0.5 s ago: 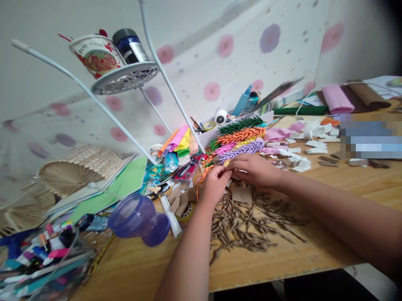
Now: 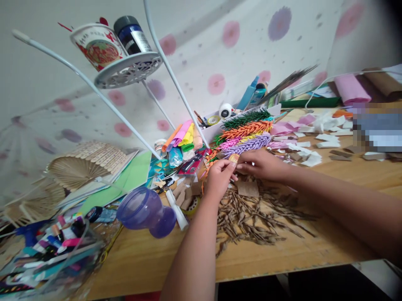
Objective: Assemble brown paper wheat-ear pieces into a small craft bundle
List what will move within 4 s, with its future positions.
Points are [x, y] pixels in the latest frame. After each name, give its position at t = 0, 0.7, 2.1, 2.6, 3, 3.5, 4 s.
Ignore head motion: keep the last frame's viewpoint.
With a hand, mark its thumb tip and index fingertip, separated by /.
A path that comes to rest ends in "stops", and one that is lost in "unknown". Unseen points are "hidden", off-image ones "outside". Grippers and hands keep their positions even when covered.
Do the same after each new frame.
left hand: [235, 164]/[236, 168] [237, 165]/[240, 168] [236, 168]/[242, 165] [236, 163]/[235, 162] [238, 166]/[240, 164] [237, 165]/[235, 160] [228, 158]/[233, 162]

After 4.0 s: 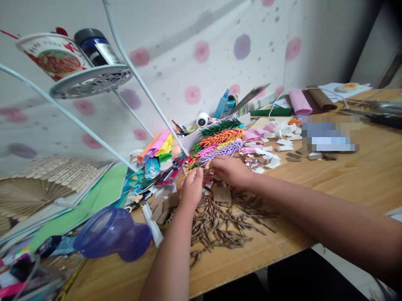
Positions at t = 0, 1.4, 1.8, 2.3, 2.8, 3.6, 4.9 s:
left hand: [201, 167]/[207, 171] [207, 176]/[210, 173] [210, 177]/[209, 172] [207, 172]/[211, 181] [209, 175]/[209, 175] [202, 171]/[206, 172] [210, 176]/[210, 174]

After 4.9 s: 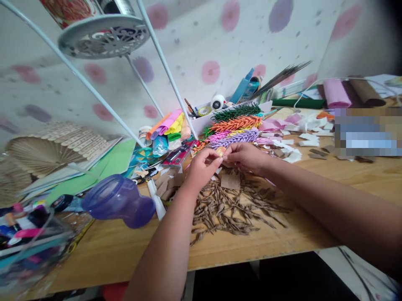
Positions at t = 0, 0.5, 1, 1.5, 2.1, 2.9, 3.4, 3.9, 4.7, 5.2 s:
right hand: [223, 160]/[227, 158] [224, 164]/[225, 162] [223, 165]/[224, 166] [223, 160]/[226, 164] [223, 153]/[229, 163] [221, 162]/[223, 160] [222, 160]/[223, 163] [221, 164]/[218, 156] [223, 160]/[226, 164] [221, 162]/[223, 164]

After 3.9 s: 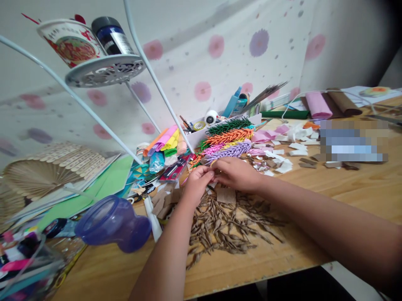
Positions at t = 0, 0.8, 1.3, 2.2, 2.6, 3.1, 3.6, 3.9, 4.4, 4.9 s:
right hand: [215, 179]/[212, 170] [217, 174]/[221, 178] [215, 177]/[218, 178] [215, 176]/[216, 173] [215, 174]/[216, 178] [215, 173]/[219, 180] [217, 175]/[217, 178] [217, 174]/[219, 177] stops

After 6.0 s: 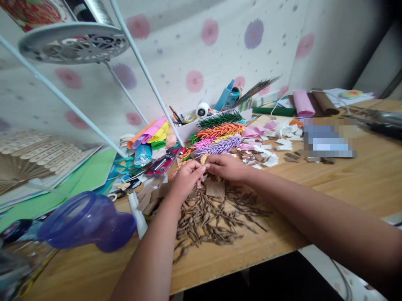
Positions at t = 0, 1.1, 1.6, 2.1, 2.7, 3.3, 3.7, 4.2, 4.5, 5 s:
left hand: [205, 168]/[202, 173] [206, 169]/[205, 166] [204, 168]/[204, 170] [204, 169]/[201, 165] [203, 165]/[201, 167] [203, 167]/[201, 165] [205, 167]/[204, 165] [203, 163]/[204, 169] [199, 161]/[202, 170] [199, 161]/[203, 170]
right hand: [206, 168]/[209, 172] [206, 164]/[208, 170] [206, 167]/[207, 170] [208, 168]/[208, 170] [208, 167]/[207, 170] [206, 166]/[207, 168] [206, 165]/[209, 167] [206, 164]/[214, 171] [205, 166]/[201, 159] [205, 167]/[207, 168]

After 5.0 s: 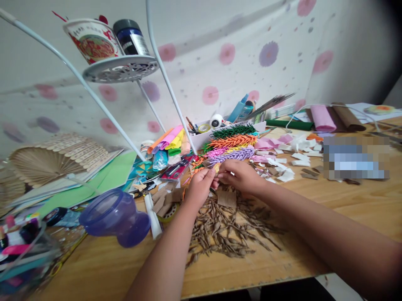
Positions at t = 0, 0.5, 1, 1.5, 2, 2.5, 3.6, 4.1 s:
left hand: [214, 170]/[217, 179] [217, 171]/[217, 180] [218, 175]/[215, 174] [216, 175]/[214, 170] [213, 173]/[213, 172] [215, 173]/[212, 173] [213, 171]/[213, 177] [214, 173]/[215, 178]
right hand: [219, 176]/[221, 177] [218, 171]/[220, 179] [216, 170]/[222, 178] [217, 168]/[222, 177] [216, 171]/[219, 179] [215, 179]/[212, 172] [214, 178]/[212, 174] [218, 177]/[214, 174]

